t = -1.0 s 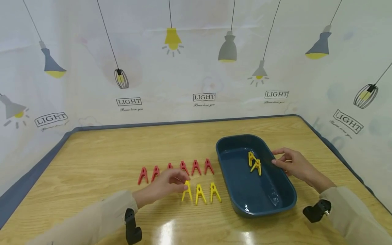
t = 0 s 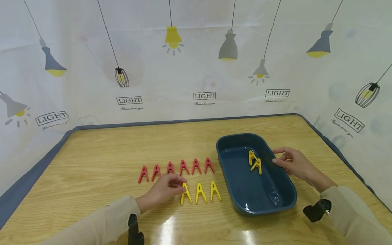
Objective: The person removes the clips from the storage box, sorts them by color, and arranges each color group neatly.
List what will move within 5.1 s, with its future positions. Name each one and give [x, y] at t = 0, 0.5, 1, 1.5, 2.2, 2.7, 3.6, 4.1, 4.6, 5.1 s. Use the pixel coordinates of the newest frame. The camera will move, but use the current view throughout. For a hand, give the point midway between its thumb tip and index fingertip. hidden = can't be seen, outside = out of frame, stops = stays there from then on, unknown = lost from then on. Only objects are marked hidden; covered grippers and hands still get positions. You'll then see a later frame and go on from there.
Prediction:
left hand: [187, 183] [187, 183] [188, 182] [213, 167] [251, 151] [259, 145] [254, 154] [254, 155] [255, 153] [255, 147]

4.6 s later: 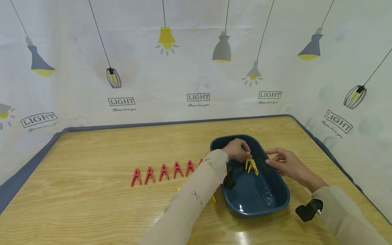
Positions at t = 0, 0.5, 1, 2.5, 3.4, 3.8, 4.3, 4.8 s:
yellow clip: [249, 162] [249, 156] [238, 151] [166, 186] [162, 199] [160, 201] [160, 202] [162, 203]
left hand: [248, 154] [248, 148] [240, 144] [170, 175] [167, 186] [166, 187] [166, 187] [174, 176]

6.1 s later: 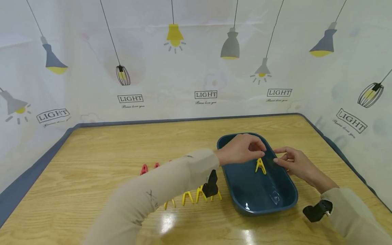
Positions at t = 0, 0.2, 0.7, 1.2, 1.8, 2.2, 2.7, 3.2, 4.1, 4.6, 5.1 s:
yellow clip: [260, 165] [260, 165] [260, 165] [260, 165] [261, 165] [261, 169] [263, 170] [260, 168] [248, 154] [228, 156] [190, 165]
left hand: [261, 152] [265, 145] [264, 142] [264, 153] [261, 160] [260, 163] [261, 165] [261, 163] [249, 150] [229, 151] [194, 160]

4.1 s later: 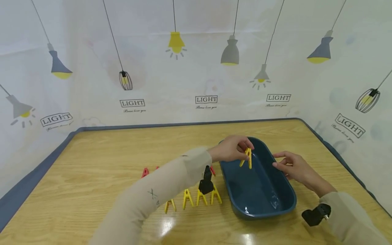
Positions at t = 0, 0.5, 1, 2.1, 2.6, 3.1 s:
yellow clip: [247, 157] [228, 159] [191, 168] [152, 194] [155, 201] [156, 201]
left hand: [249, 153] [229, 155] [194, 163] [158, 185] [162, 191] [162, 191]

